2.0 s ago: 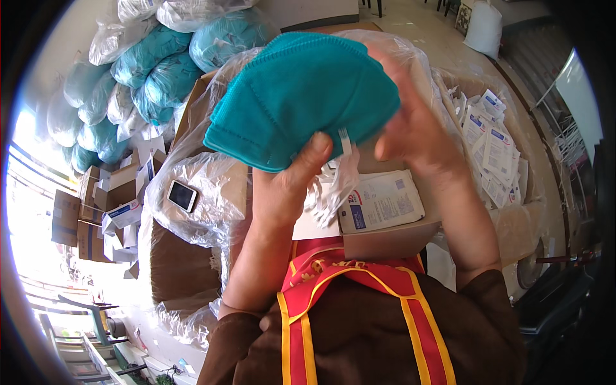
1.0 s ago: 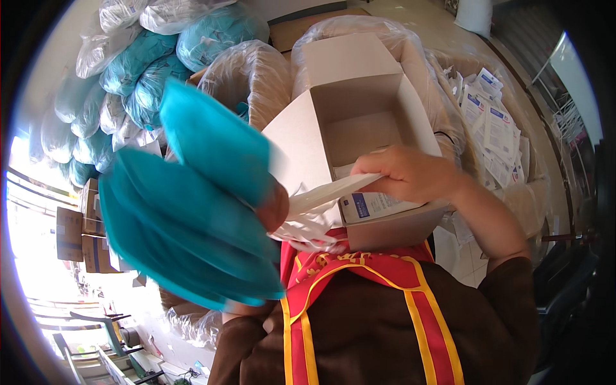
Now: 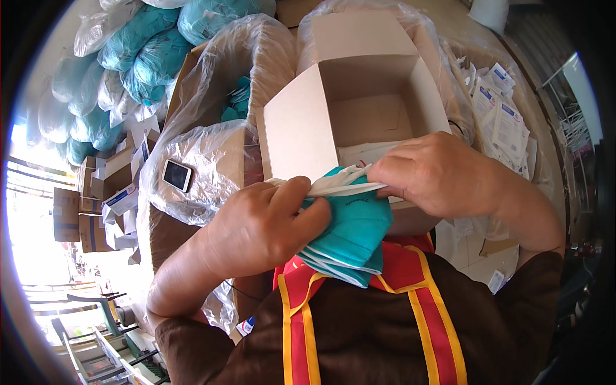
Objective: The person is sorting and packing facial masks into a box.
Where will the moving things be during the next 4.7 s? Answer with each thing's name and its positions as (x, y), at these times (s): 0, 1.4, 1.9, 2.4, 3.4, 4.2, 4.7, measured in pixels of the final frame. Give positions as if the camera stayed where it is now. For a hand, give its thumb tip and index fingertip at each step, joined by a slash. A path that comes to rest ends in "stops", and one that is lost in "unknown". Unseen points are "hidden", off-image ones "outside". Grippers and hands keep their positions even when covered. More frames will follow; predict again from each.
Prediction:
stack of teal face masks: (348, 229) (366, 239) (341, 223) (269, 208) (311, 221) (333, 233) (333, 223)
bundle of white elastic straps: (337, 183) (343, 191) (348, 192) (340, 206) (322, 195) (346, 201) (347, 194)
left hand: (305, 222)/(308, 211) (314, 230)/(341, 199) (306, 214)/(310, 181) (253, 205)/(242, 179) (277, 216)/(300, 191) (299, 218)/(325, 199) (302, 210)/(327, 187)
right hand: (388, 190)/(394, 183) (374, 193)/(364, 185) (406, 213)/(416, 200) (459, 247)/(474, 234) (450, 123)/(443, 140) (336, 181)/(347, 198) (333, 180)/(336, 192)

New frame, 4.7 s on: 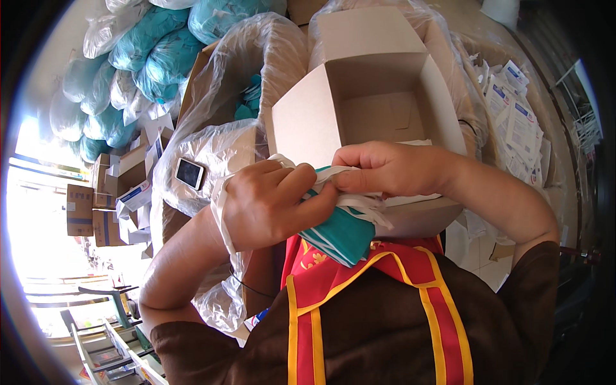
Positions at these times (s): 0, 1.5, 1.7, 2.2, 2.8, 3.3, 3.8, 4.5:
stack of teal face masks: (337, 226) (226, 168) (269, 213) (299, 216) (199, 136) (119, 107) (135, 65) (121, 79)
bundle of white elastic straps: (351, 197) (205, 122) (263, 167) (289, 175) (242, 173) (202, 172) (260, 170) (259, 181)
left hand: (307, 212)/(330, 190) (205, 173)/(190, 156) (248, 208)/(235, 180) (264, 212)/(263, 181) (178, 155)/(174, 138) (112, 136)/(130, 103) (132, 89)/(165, 43) (126, 90)/(168, 46)
right hand: (337, 183)/(341, 194) (470, 207)/(470, 219) (445, 157)/(446, 178) (342, 211)/(347, 205) (496, 230)/(498, 235) (432, 120)/(426, 154) (340, 115)/(317, 167) (321, 176)/(311, 183)

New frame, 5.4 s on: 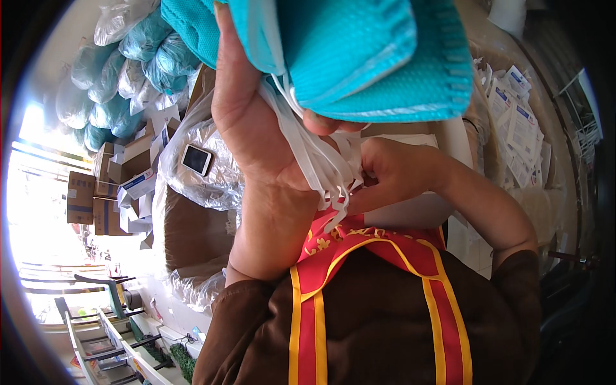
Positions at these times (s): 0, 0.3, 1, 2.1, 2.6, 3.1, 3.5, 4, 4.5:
stack of teal face masks: (337, 56) (210, 44) (335, 197) (201, 67) (281, 14) (237, 16) (297, 120) (276, 167) (212, 139)
bundle of white elastic straps: (322, 159) (312, 149) (347, 154) (254, 148) (341, 138) (319, 136) (318, 146) (318, 155) hidden
left hand: (232, 50)/(314, 46) (188, 52)/(235, 17) (293, 194)/(303, 157) (173, 90)/(197, 62) (213, 33)/(248, 6) (220, 23)/(256, 10) (265, 124)/(283, 87) (257, 157)/(250, 136) (197, 146)/(191, 134)
right hand: (346, 208)/(339, 203) (359, 191)/(356, 201) (403, 180)/(411, 199) (431, 111)/(423, 136) (344, 95)/(321, 151) (347, 179)/(347, 214) (400, 138)/(404, 166) (424, 196)/(433, 220) (496, 182)/(493, 211)

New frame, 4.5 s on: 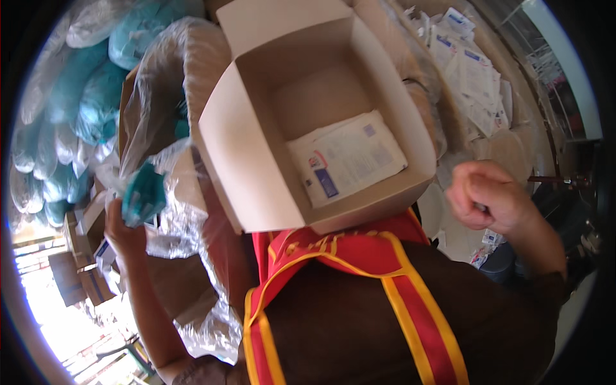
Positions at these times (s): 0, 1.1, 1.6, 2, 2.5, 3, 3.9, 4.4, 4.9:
stack of teal face masks: (144, 195) (204, 169) (237, 207) (205, 87) (244, 59) (223, 115) (226, 145) (273, 146) (289, 300)
bundle of white elastic straps: hidden (171, 122) (188, 147) (229, 192) (272, 175) (261, 207) (251, 203) (263, 221) (377, 320)
left hand: (133, 209)/(123, 200) (187, 192)/(180, 162) (247, 189)/(187, 113) (243, 177)/(233, 152) (226, 186)/(194, 136) (239, 176)/(221, 137) (214, 178)/(194, 163) (275, 197)/(252, 177) (277, 337)/(271, 334)
right hand: (469, 180)/(469, 210) (465, 166)/(455, 153) (298, 184)/(211, 160) (264, 43)/outside (255, 21)/(246, 9) (237, 85)/(228, 58) (287, 220)/(279, 214) (274, 257)/(233, 233) (391, 330)/(418, 307)

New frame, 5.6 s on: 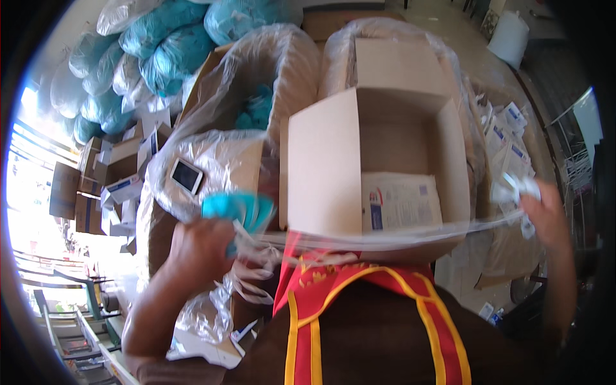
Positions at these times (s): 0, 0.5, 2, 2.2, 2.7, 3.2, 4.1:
stack of teal face masks: (236, 214) (318, 100) (341, 107) (343, 121) (355, 108) (364, 162) (357, 156)
bundle of white elastic straps: (515, 197) (344, 173) (358, 188) (371, 219) (373, 184) (442, 188) (414, 165)
left hand: (241, 252)/(230, 237) (292, 146)/(304, 139) (318, 150)/(324, 142) (322, 156)/(326, 149) (330, 150)/(340, 137) (351, 199)/(348, 172) (357, 173)/(346, 141)
right hand: (520, 203)/(516, 201) (358, 159)/(333, 150) (358, 185)/(347, 174) (369, 245)/(352, 235) (364, 194)/(349, 172) (405, 229)/(406, 197) (403, 186)/(380, 141)

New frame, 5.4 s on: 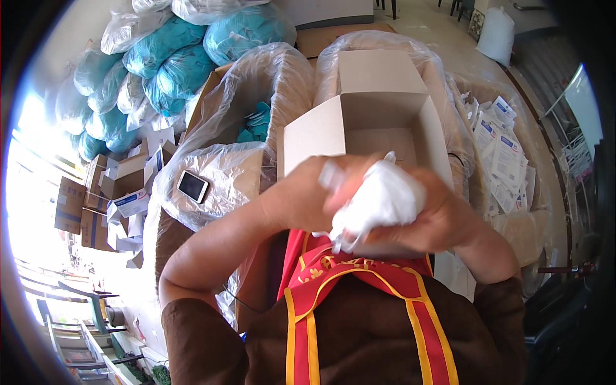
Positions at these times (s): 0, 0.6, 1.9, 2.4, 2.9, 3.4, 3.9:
stack of teal face masks: hidden (290, 192) (333, 271) (299, 119) (323, 128) (257, 194) (225, 125)
bundle of white elastic straps: (380, 200) (462, 195) (444, 318) (405, 151) (379, 183) (476, 199) (417, 177)
left hand: (362, 226)/(373, 185) (268, 220)/(267, 208) (310, 298)/(308, 290) (285, 147)/(285, 141) (312, 162)/(314, 142) (255, 210)/(258, 191) (272, 111)/(257, 102)
right hand: (360, 246)/(354, 223) (457, 217)/(442, 188) (445, 356)/(436, 333) (396, 156)/(384, 140) (372, 217)/(355, 178) (471, 195)/(469, 169) (415, 161)/(410, 153)

